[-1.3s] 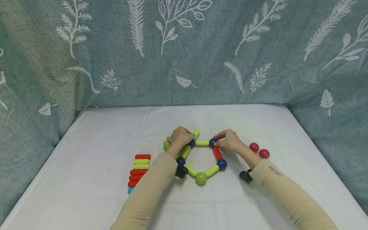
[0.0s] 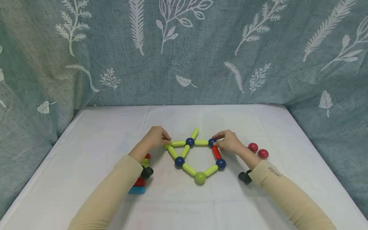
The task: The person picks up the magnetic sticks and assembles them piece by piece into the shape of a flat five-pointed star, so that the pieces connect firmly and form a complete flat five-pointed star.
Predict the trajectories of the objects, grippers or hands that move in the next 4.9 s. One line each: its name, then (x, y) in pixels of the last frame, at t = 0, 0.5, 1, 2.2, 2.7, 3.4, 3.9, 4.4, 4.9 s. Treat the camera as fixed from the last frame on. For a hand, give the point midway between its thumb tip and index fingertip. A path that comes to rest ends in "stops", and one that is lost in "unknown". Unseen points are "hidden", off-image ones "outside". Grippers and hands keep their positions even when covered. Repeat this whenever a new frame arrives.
lime green magnetic stick: (195, 134) (195, 134) (185, 135) (175, 150) stops
red magnetic stick: (148, 156) (148, 156) (148, 156) (148, 156) (148, 156) (143, 156) (153, 142) (177, 138) (180, 138)
left hand: (164, 141) (164, 141) (161, 154) (174, 181) (168, 169) (134, 155) (145, 142) (167, 137) (170, 137)
right hand: (205, 140) (213, 159) (213, 149) (204, 134) stops

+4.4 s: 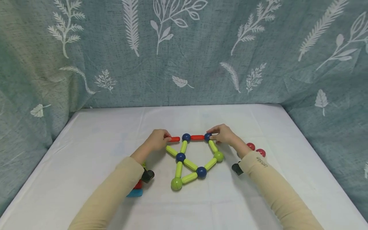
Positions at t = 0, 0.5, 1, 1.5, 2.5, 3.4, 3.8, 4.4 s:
lime green magnetic stick: (171, 151) (171, 151) (171, 151) (171, 151) (174, 145) (189, 138) stops
red magnetic stick: (173, 139) (177, 139) (177, 140) (176, 140) (183, 137) (202, 138) stops
left hand: (164, 138) (167, 138) (166, 138) (170, 165) (161, 176) (155, 150) stops
right hand: (201, 135) (201, 135) (201, 135) (201, 135) (207, 143) (210, 168) (212, 161) (250, 144)

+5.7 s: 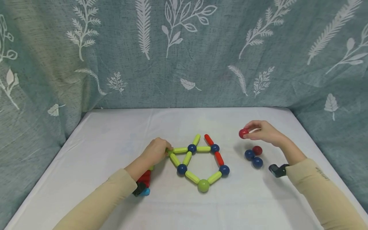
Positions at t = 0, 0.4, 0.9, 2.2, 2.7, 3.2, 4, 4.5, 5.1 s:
lime green magnetic stick: (197, 139) (197, 139) (197, 139) (197, 139) (197, 139) (197, 139) (184, 148) (179, 153) (177, 154)
red magnetic stick: (209, 139) (209, 139) (209, 139) (209, 139) (209, 139) (209, 139) (190, 140) (182, 143) (180, 144)
red magnetic ball: (244, 134) (212, 127) (203, 130) (202, 132) (202, 132) (202, 132) (179, 140) (171, 145) (169, 146)
left hand: (164, 150) (164, 151) (163, 151) (163, 151) (164, 151) (164, 151) (174, 180) (178, 186) (177, 188)
right hand: (235, 132) (204, 127) (195, 130) (198, 133) (219, 163) (216, 168) (216, 143) (209, 138) (207, 138)

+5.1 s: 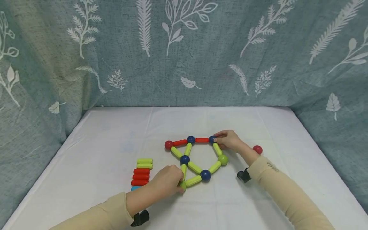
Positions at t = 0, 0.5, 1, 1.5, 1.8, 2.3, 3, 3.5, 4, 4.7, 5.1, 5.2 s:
lime green magnetic stick: (177, 153) (176, 152) (176, 152) (176, 152) (176, 152) (176, 152) (176, 152) (176, 152) (176, 152) (176, 153) (179, 160) (180, 163)
red magnetic stick: (180, 143) (180, 142) (180, 142) (180, 142) (180, 142) (180, 142) (180, 142) (180, 142) (180, 142) (180, 143) (178, 149) (178, 153)
red magnetic ball: (169, 145) (169, 144) (169, 144) (169, 144) (169, 144) (169, 144) (169, 144) (168, 144) (168, 144) (168, 145) (168, 155) (169, 161)
lime green magnetic stick: (145, 161) (145, 161) (145, 161) (145, 161) (150, 147) (190, 127) (196, 132) (196, 133) (196, 133) (196, 133) (189, 134) (186, 136)
left hand: (176, 187) (174, 186) (140, 157) (137, 160) (142, 147) (180, 129) (186, 135) (179, 132) (164, 142) (164, 143) (163, 153) (164, 157)
right hand: (207, 138) (207, 138) (207, 139) (207, 139) (207, 139) (207, 139) (207, 138) (207, 138) (207, 138) (216, 158) (216, 148) (216, 145)

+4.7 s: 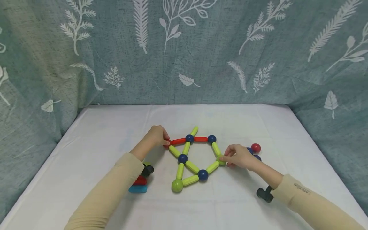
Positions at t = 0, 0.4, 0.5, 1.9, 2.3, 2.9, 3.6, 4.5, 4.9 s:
magnetic stick-and-ball star frame: (198, 161) (203, 159) (204, 159) stops
lime green magnetic stick: (175, 151) (177, 158) (179, 162) (193, 176) stops
red magnetic stick: (178, 142) (177, 147) (177, 151) (182, 169) stops
red magnetic ball: (167, 144) (166, 154) (168, 160) (180, 183) stops
lime green magnetic stick: (194, 131) (188, 132) (185, 134) (175, 150) stops
lime green magnetic stick: (147, 164) (147, 164) (147, 164) (147, 164) (144, 165) (155, 148) (181, 139) stops
left hand: (162, 141) (162, 151) (162, 156) (147, 163) (137, 163) (148, 147) (173, 138) (179, 156) (176, 181)
right hand: (214, 157) (215, 147) (215, 143) (206, 135) stops

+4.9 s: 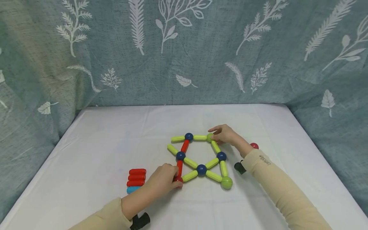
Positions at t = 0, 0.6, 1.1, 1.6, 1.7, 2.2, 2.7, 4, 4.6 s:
magnetic stick-and-ball star frame: (204, 159) (202, 164) stops
lime green magnetic stick: (190, 176) (180, 172) (176, 158) stops
red magnetic stick: (179, 168) (174, 162) (178, 147) stops
red magnetic ball: (178, 182) (168, 171) (168, 151) (169, 148) stops
lime green magnetic stick: (173, 149) (178, 142) (193, 135) stops
lime green magnetic stick: (178, 139) (187, 136) (206, 134) stops
red magnetic ball: (254, 146) (254, 146) (254, 146) (254, 146) (254, 146) (253, 148) (254, 142) (201, 126) (201, 126)
left hand: (174, 182) (163, 172) (162, 149) (164, 146) stops
right hand: (202, 134) (209, 144) (216, 159) (217, 158) (220, 153) (243, 144) (244, 139) (194, 125) (193, 126)

